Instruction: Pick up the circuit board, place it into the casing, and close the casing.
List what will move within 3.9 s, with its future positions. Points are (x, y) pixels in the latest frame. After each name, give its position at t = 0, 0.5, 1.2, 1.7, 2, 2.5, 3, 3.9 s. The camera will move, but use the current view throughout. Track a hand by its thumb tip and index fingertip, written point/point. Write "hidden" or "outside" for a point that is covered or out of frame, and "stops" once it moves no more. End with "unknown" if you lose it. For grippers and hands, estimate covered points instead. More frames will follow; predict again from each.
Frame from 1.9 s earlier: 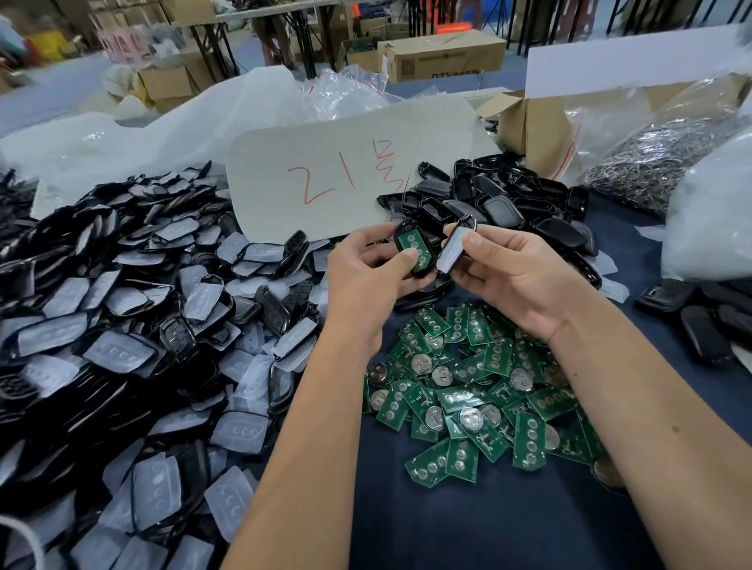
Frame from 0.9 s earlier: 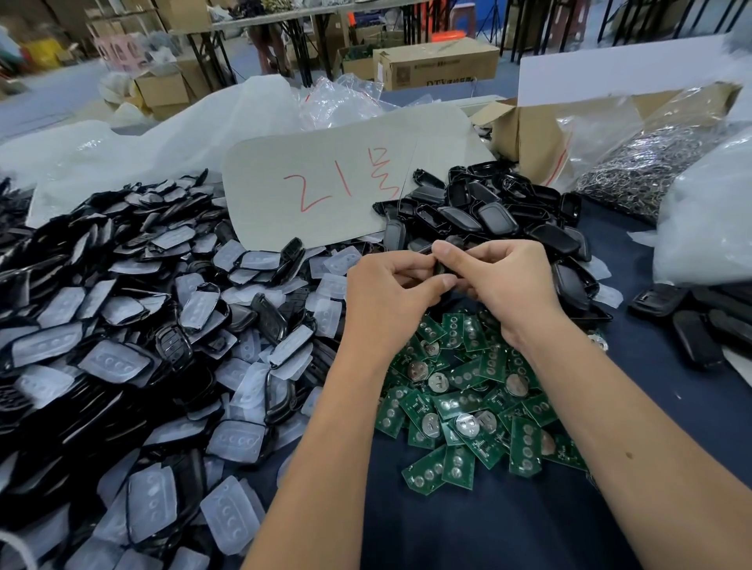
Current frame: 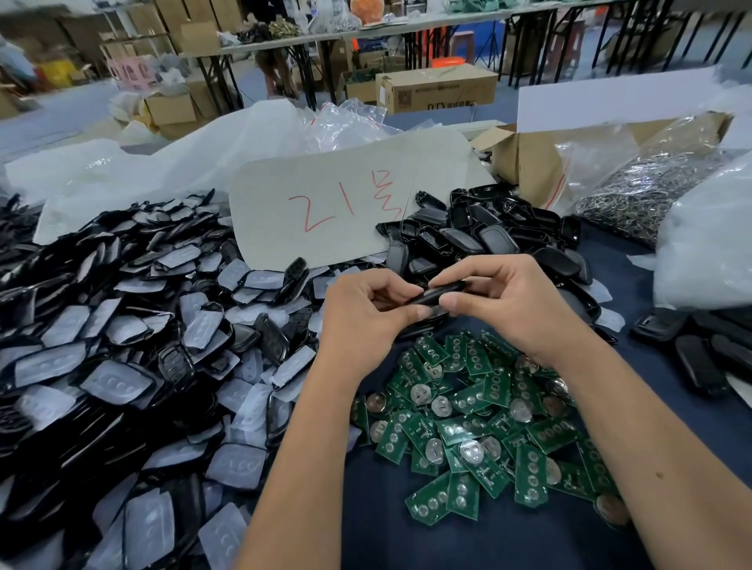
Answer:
black key fob back shell: (432, 296) (434, 305) (424, 281) (432, 285) (432, 288) (429, 281) (426, 288) (427, 288)
black key fob cover with button pad: (436, 291) (436, 300) (424, 275) (434, 281) (434, 282) (430, 276) (427, 283) (429, 282)
left hand: (425, 315)/(418, 299) (432, 319)/(424, 295) (441, 300)/(420, 277) (428, 289)/(435, 252) (440, 289)/(432, 264) (421, 290)/(424, 254) (416, 304)/(414, 268) (413, 291)/(403, 289)
right hand: (441, 301)/(436, 283) (429, 314)/(430, 298) (446, 267)/(442, 287) (450, 274)/(426, 290) (449, 273)/(421, 287) (449, 264)/(437, 287) (438, 273)/(446, 295) (445, 262)/(451, 285)

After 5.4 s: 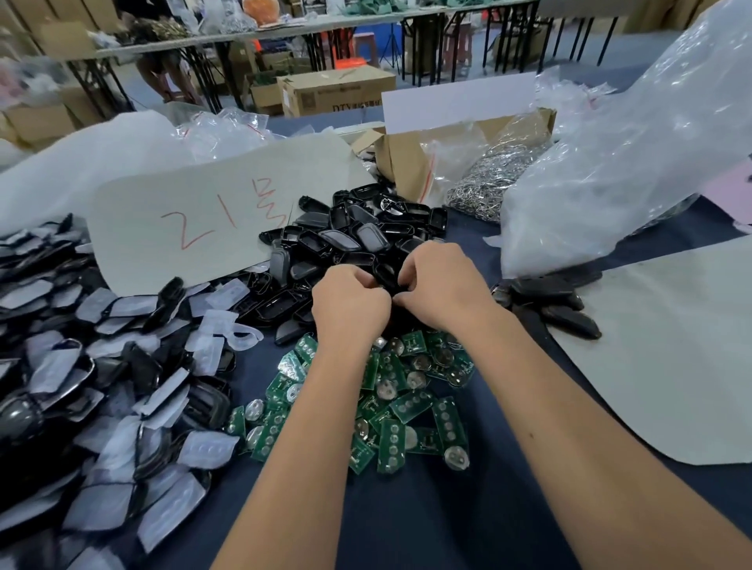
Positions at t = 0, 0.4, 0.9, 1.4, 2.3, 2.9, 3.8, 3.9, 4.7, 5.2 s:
black key fob back shell: hidden (342, 248) (206, 303) (248, 298) (265, 294) (269, 301) (260, 294) (259, 297) (180, 291) (88, 308)
green circuit board: hidden hidden hidden (283, 311) (287, 267) (270, 295) (265, 295) (264, 300) (186, 297) (96, 313)
left hand: (371, 297)/(378, 285) (346, 257)/(343, 258) (199, 318)/(202, 303) (235, 304)/(233, 297) (248, 311)/(255, 286) (256, 312)/(265, 282) (262, 296)/(258, 278) (261, 299)/(259, 282) (174, 290)/(179, 278) (82, 300)/(86, 295)
right hand: (393, 297)/(398, 285) (349, 271)/(340, 276) (250, 420)/(245, 394) (262, 292)/(269, 286) (293, 270)/(282, 261) (279, 288)/(285, 284) (273, 287)/(287, 292) (271, 291)/(287, 296) (214, 303)/(232, 306) (212, 376)/(160, 378)

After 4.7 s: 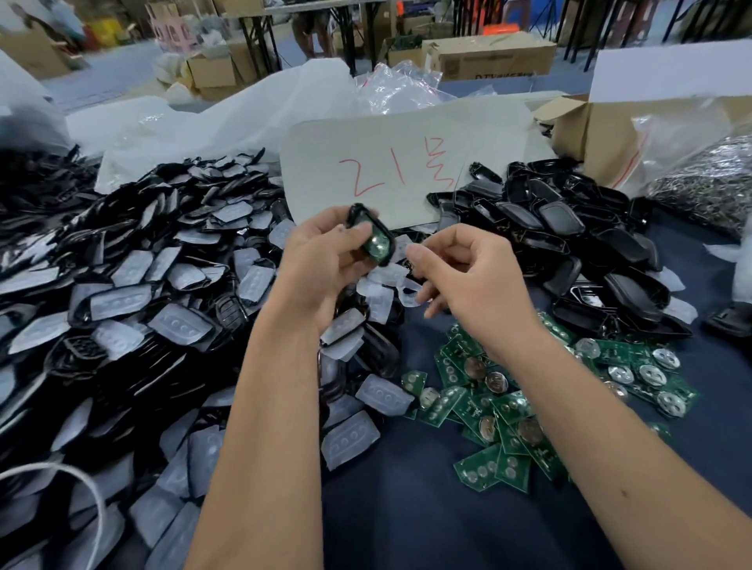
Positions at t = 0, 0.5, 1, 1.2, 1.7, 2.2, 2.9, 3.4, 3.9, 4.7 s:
black key fob back shell: (371, 234) (291, 233) (292, 232) (290, 235) (342, 233) (457, 303) (461, 279) (458, 243) (443, 253) (453, 242)
green circuit board: (375, 241) (296, 239) (294, 236) (293, 237) (344, 237) (458, 305) (461, 282) (452, 268) (443, 255) (453, 248)
black key fob cover with button pad: (350, 440) (350, 440) (350, 440) (350, 440) (378, 323) (475, 283) (472, 243) (484, 228) (486, 239) (474, 252)
left hand: (367, 232)/(373, 221) (288, 225)/(292, 221) (285, 224)/(287, 220) (281, 225)/(284, 220) (337, 231)/(347, 221) (464, 270)/(467, 285) (451, 253)/(463, 263) (466, 240)/(462, 252) (432, 255)/(441, 239) (450, 245)/(436, 232)
right hand: (409, 252)/(421, 260) (380, 323)/(336, 312) (351, 355)/(357, 354) (357, 487)/(344, 434) (369, 311)/(364, 324) (473, 255)/(489, 236) (488, 248)/(490, 229) (473, 226)/(488, 232) (507, 230)/(485, 227) (483, 241)/(471, 241)

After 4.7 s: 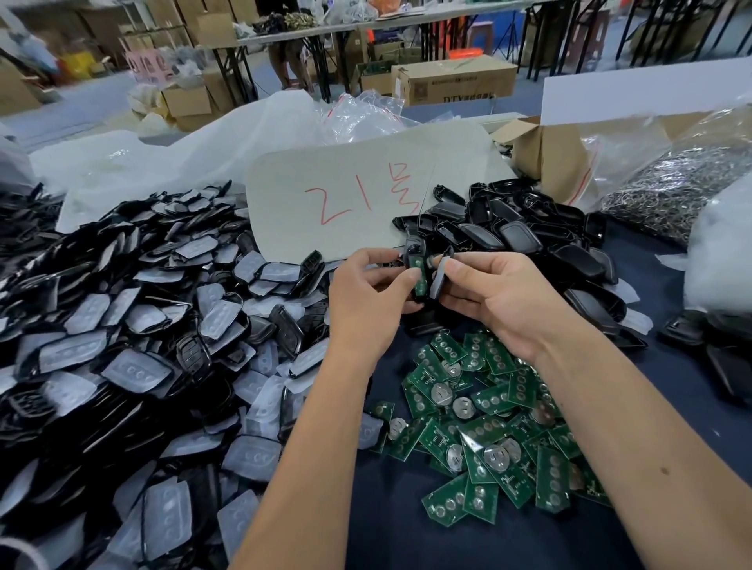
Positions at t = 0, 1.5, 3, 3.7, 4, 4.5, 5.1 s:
black key fob back shell: (416, 267) (446, 282) (429, 273) (665, 305) (733, 328) hidden hidden
black key fob cover with button pad: (441, 274) (449, 276) (430, 267) (664, 297) (730, 322) hidden hidden
left hand: (413, 270)/(399, 258) (435, 299)/(428, 289) (439, 288)/(404, 258) (674, 309)/(630, 305) (725, 350)/(717, 364) (542, 314)/(557, 296) (478, 305)/(512, 263)
right hand: (444, 265)/(434, 265) (448, 289)/(444, 263) (446, 264)/(455, 275) (675, 269)/(679, 295) (741, 308)/outside (563, 322)/(567, 318) (512, 347)/(533, 321)

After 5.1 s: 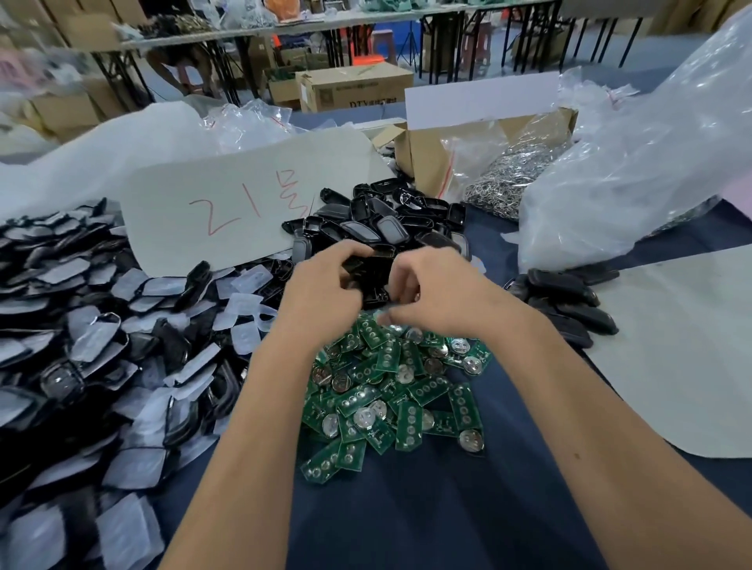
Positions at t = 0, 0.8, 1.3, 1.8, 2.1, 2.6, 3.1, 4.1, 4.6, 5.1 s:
black key fob back shell: (368, 270) (288, 282) (303, 280) (304, 281) (307, 277) (298, 278) (227, 258) (104, 289) (127, 273) (297, 284)
green circuit board: hidden (314, 265) (307, 267) (306, 275) (312, 272) (300, 278) (232, 265) (109, 292) (130, 275) (298, 287)
black key fob cover with button pad: hidden hidden hidden hidden hidden hidden hidden hidden (196, 292) (297, 250)
left hand: (351, 294)/(374, 253) (274, 275)/(264, 278) (285, 277)/(283, 284) (287, 275)/(281, 283) (302, 281)/(285, 284) (292, 284)/(276, 280) (229, 255)/(222, 246) (97, 280)/(90, 288) (115, 274)/(89, 255) (298, 254)/(308, 265)
right hand: (377, 325)/(393, 300) (316, 254)/(314, 252) (308, 258)/(321, 257) (307, 266)/(319, 266) (310, 263)/(324, 266) (305, 274)/(307, 271) (251, 268)/(265, 265) (176, 348)/(175, 340) (198, 287)/(211, 311) (309, 259)/(303, 269)

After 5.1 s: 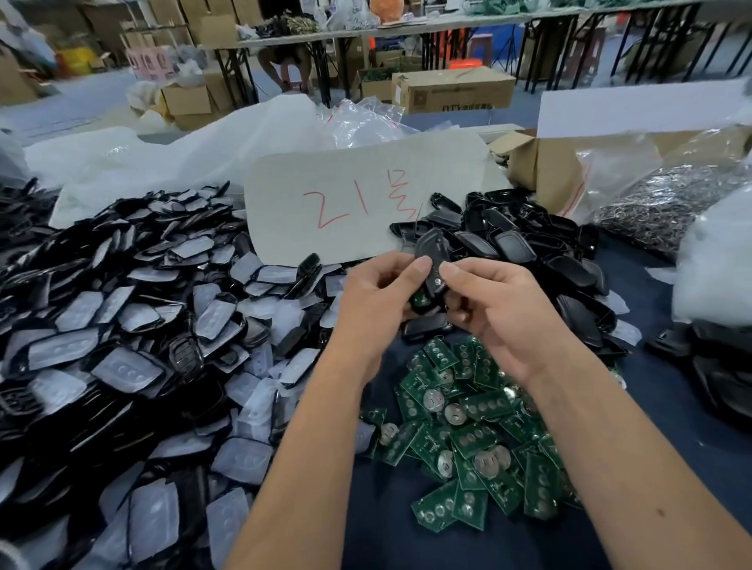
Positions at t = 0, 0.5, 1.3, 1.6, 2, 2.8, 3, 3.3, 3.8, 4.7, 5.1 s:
black key fob back shell: (421, 295) (424, 315) (417, 291) (421, 283) (418, 277) (435, 274) (446, 284) (455, 290) (453, 288) (424, 281) (428, 286)
green circuit board: (421, 299) (423, 316) (422, 290) (422, 281) (418, 279) (435, 275) hidden hidden hidden hidden hidden
black key fob cover with button pad: (431, 259) (435, 281) (444, 268) (461, 277) (454, 282) (456, 278) (457, 275) (461, 286) (459, 284) (424, 275) (429, 280)
left hand: (428, 263)/(435, 275) (433, 282)/(429, 303) (427, 291)/(423, 296) (435, 291)/(437, 266) (419, 289)/(406, 243) (438, 287)/(425, 268) (450, 289)/(449, 279) (463, 301)/(457, 281) (444, 314)/(439, 289) (435, 297)/(426, 279) (436, 299)/(428, 284)
right hand: (439, 270)/(436, 280) (451, 279)/(444, 261) (423, 278)/(433, 259) (467, 261)/(459, 253) (466, 263)/(448, 262) (456, 267)/(455, 267) (452, 268)/(459, 268) (455, 256)/(459, 286) (453, 293)/(455, 278) (448, 271)/(443, 295) (447, 268)/(457, 299)

